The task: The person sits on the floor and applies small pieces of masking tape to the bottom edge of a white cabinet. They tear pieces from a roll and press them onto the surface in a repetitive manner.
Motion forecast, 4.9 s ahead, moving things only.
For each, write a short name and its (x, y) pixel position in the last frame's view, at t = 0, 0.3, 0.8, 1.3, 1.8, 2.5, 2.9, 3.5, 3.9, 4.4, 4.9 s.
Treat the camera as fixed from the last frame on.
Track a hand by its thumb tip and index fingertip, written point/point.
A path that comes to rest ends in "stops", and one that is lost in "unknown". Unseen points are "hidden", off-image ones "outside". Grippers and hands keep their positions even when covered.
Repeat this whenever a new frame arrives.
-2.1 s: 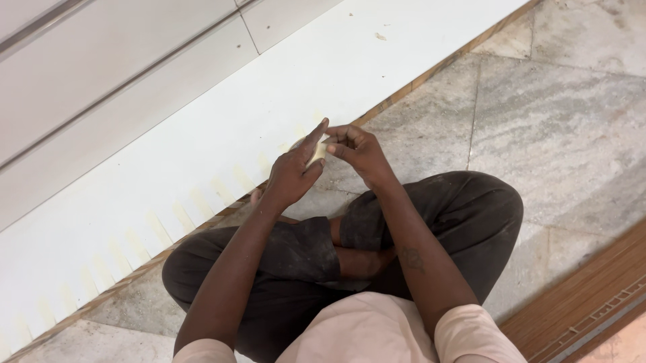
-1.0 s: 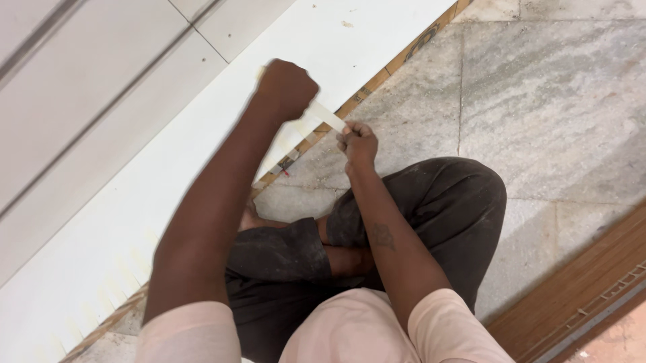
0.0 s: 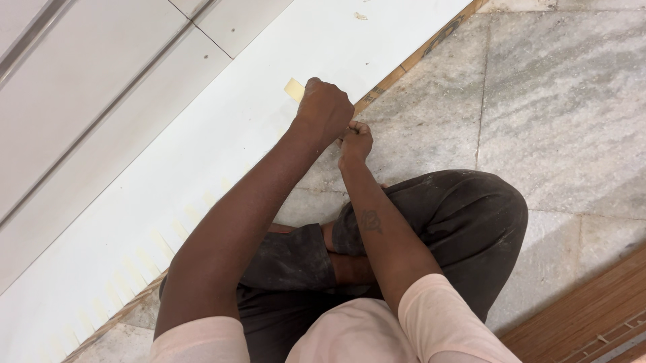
roll of cream masking tape: (298, 92) (296, 89) (294, 84) (292, 84) (281, 67) (281, 65) (283, 67) (281, 65) (278, 75) (274, 81) (265, 99)
left hand: (332, 122)/(326, 125) (329, 120)/(325, 119) (327, 112)/(324, 116) (324, 115)/(322, 116) (315, 87)/(312, 95) (316, 77)/(316, 83) (316, 91)/(318, 76) (316, 79)/(318, 83) (317, 84)/(312, 88) (316, 82)/(310, 84) (296, 100)/(297, 98)
right hand: (343, 129)/(347, 124) (341, 129)/(345, 123) (345, 130)/(354, 128) (312, 143)/(350, 127) (336, 114)/(360, 100) (326, 118)/(332, 68) (319, 100)/(327, 68) (327, 97)/(333, 65) (308, 123)/(318, 92) (305, 124)/(316, 93) (296, 125)/(311, 94)

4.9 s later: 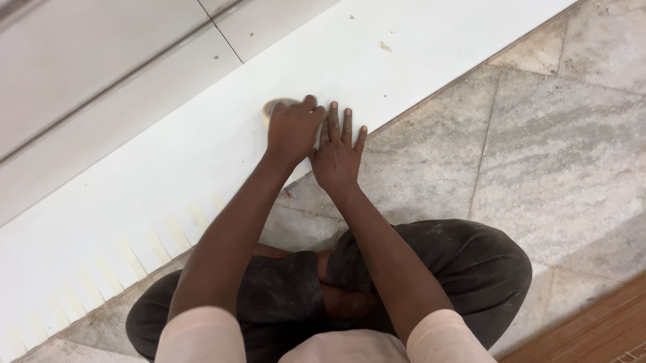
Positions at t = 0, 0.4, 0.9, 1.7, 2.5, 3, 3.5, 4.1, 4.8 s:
roll of cream masking tape: (280, 113) (229, 159) (237, 177) (252, 170) (373, 235) (495, 215) (432, 160) (385, 144) (353, 99)
left hand: (313, 120)/(314, 117) (242, 157)/(230, 135) (249, 174)/(233, 150) (266, 176)/(253, 151) (377, 258)/(372, 192) (485, 236)/(535, 184) (429, 176)/(479, 131) (375, 157)/(414, 129) (369, 136)/(372, 130)
right hand: (306, 143)/(327, 113) (330, 127)/(345, 96) (312, 144)/(323, 110) (305, 144)/(312, 133) (389, 237)/(387, 231) (502, 216)/(507, 208) (446, 176)/(455, 157) (393, 141)/(393, 143) (372, 141)/(370, 144)

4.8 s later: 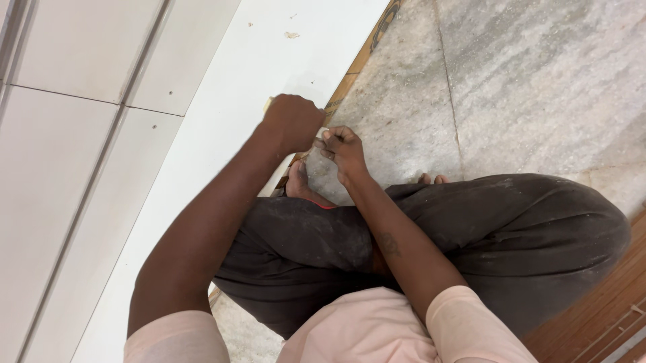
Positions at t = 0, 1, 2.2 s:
roll of cream masking tape: (275, 108) (273, 108) (244, 80)
left hand: (308, 134)/(310, 126) (309, 128)/(308, 129) (282, 114)/(269, 110)
right hand: (324, 131)/(325, 134) (321, 131)/(329, 133) (314, 127)/(325, 106)

